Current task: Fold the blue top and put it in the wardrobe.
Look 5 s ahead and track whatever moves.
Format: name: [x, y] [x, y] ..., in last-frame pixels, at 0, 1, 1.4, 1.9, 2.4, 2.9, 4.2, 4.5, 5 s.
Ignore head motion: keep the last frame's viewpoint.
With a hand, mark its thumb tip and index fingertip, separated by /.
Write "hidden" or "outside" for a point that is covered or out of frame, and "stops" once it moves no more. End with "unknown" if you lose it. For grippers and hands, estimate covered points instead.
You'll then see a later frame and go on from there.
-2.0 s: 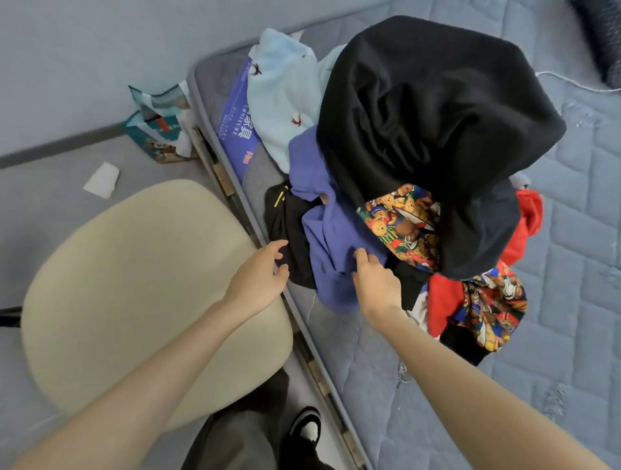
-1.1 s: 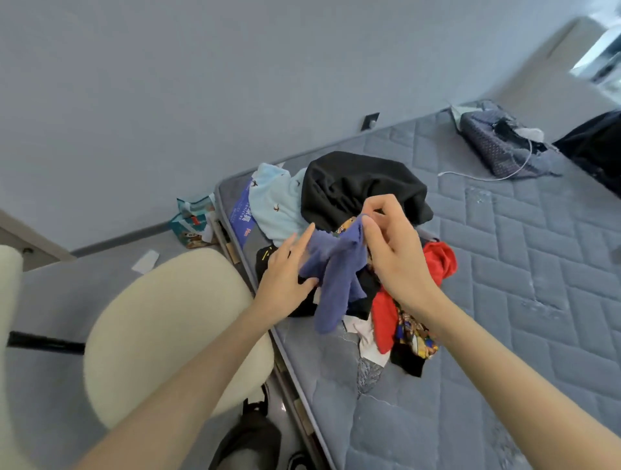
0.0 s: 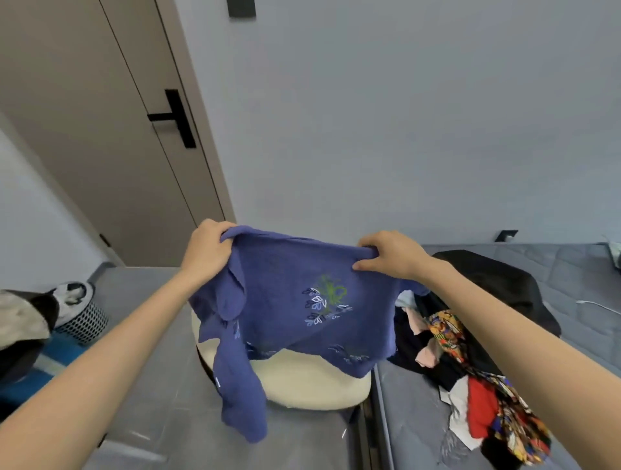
blue embroidered top: [291, 300] [302, 339] [324, 323] [330, 307] [319, 325] [316, 333] [313, 328] [321, 335] [323, 337]
left hand: [220, 237]/[244, 235] [279, 280]/[277, 295] [279, 258]/[275, 265] [291, 256]/[292, 260] [278, 306]/[270, 303] [277, 312]/[272, 320] [269, 298]/[278, 297] [264, 331]/[265, 324] [268, 377]/[249, 383]
right hand: [351, 266]/[358, 259] [371, 305]/[382, 310] [381, 287]/[390, 284] [379, 275]/[378, 279] [335, 291]/[333, 286] [303, 290]/[312, 283] [314, 300]/[308, 299] [309, 319]/[308, 318] [304, 366]/[298, 355]

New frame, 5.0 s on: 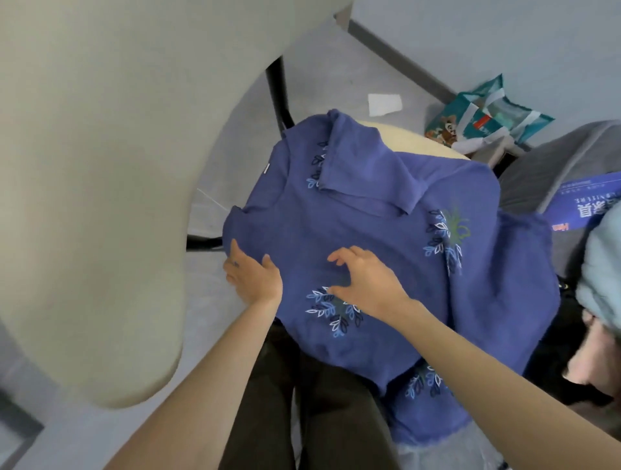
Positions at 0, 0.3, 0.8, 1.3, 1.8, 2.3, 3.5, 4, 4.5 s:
blue embroidered top: [393, 262] [389, 261] [420, 264] [416, 266] [410, 277] [402, 274] [396, 259] [397, 259] [376, 262]
left hand: [263, 255]/[231, 242] [261, 262]/[260, 263] [295, 256]/[301, 229] [300, 267]/[314, 253] [278, 288]/[289, 290] [268, 279]/[280, 245] [278, 231]/[282, 247] [288, 241]/[284, 225] [280, 253]/[233, 230]
right hand: [327, 286]/[329, 257] [331, 283]/[331, 279] [405, 255]/[405, 250] [373, 310]/[358, 300] [358, 326]/[347, 326] [400, 272]/[406, 273] [355, 288]/[365, 277] [355, 273]/[359, 279] [347, 206]/[327, 188]

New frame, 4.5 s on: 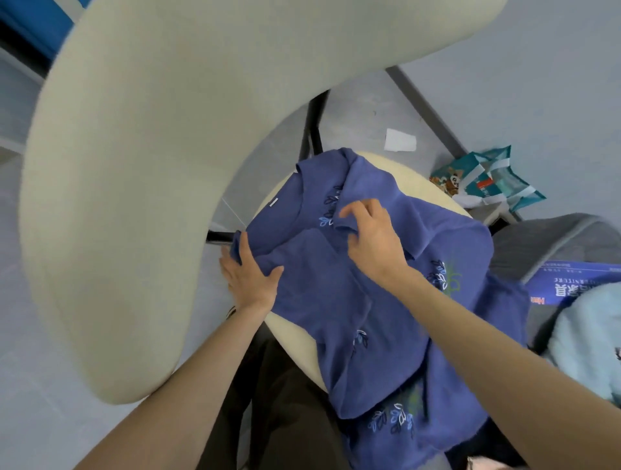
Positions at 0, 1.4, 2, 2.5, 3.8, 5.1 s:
blue embroidered top: [374, 296] [375, 282] [386, 294] [377, 285] [359, 222] [408, 265]
left hand: [281, 264]/[240, 230] [274, 226]/[283, 209] [342, 273]/[338, 264] [308, 260]/[291, 229] [345, 282]/[362, 250] [383, 234]/[391, 181]
right hand: [359, 236]/[344, 214] [388, 173]/[375, 160] [417, 264]/[405, 246] [397, 218]/[373, 177] [439, 249]/[446, 227] [463, 278]/[483, 265]

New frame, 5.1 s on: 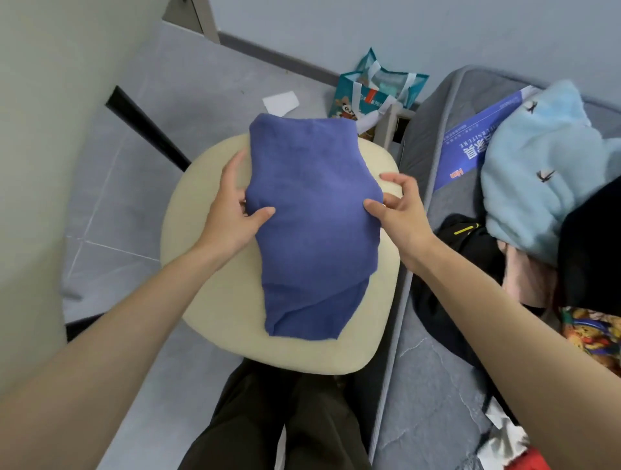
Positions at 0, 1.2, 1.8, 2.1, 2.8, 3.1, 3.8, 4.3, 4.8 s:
blue embroidered top: [312, 223] [316, 257] [313, 258] [312, 279] [313, 279] [311, 280] [323, 371] hidden hidden
left hand: [272, 209]/[246, 157] [271, 204]/[277, 214] [264, 257]/[277, 241] [248, 304]/[266, 287] [288, 254]/[257, 228] [292, 254]/[260, 243] [282, 347]/[268, 320] unknown
right hand: [366, 202]/[375, 179] [378, 197]/[374, 194] [373, 283]/[376, 276] [361, 324]/[351, 309] [339, 269]/[366, 237] [335, 270]/[363, 251] [363, 350]/[385, 308] unknown

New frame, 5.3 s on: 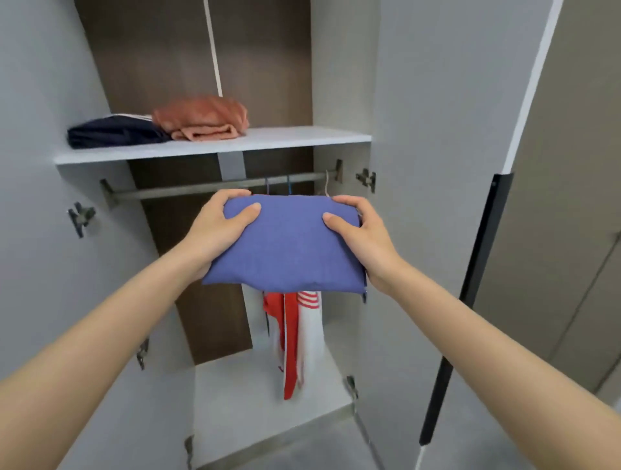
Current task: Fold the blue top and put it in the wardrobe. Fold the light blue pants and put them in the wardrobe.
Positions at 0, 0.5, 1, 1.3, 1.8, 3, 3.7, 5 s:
blue embroidered top: [289, 242] [238, 115] [142, 80] [126, 93] [131, 127] [122, 88] hidden hidden
left hand: [259, 201]/[253, 190] [209, 84]/[199, 77] [100, 51]/[82, 42] [109, 84]/[85, 73] [125, 115]/[113, 119] [209, 97]/[206, 81] [470, 264]/[480, 240] outside
right hand: [325, 213]/[331, 198] [262, 92]/[267, 81] [162, 50]/[150, 30] [123, 69]/[107, 53] [127, 115]/[120, 112] [264, 105]/[257, 101] [592, 302]/[575, 279] unknown

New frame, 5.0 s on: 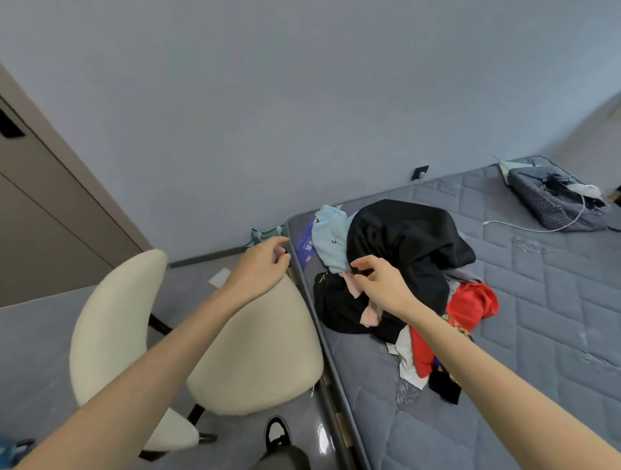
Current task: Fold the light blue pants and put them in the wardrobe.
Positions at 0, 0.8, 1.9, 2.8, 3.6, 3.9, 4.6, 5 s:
light blue bird-print pants: [332, 235] [332, 235] [328, 189] [192, 216] outside outside hidden hidden
left hand: [286, 253]/[288, 236] [298, 248]/[299, 240] [311, 170]/[309, 153] [115, 227]/[94, 194] outside unknown
right hand: [358, 276]/[353, 262] [332, 254]/[332, 243] [332, 154]/[321, 152] [105, 117]/[82, 113] outside unknown

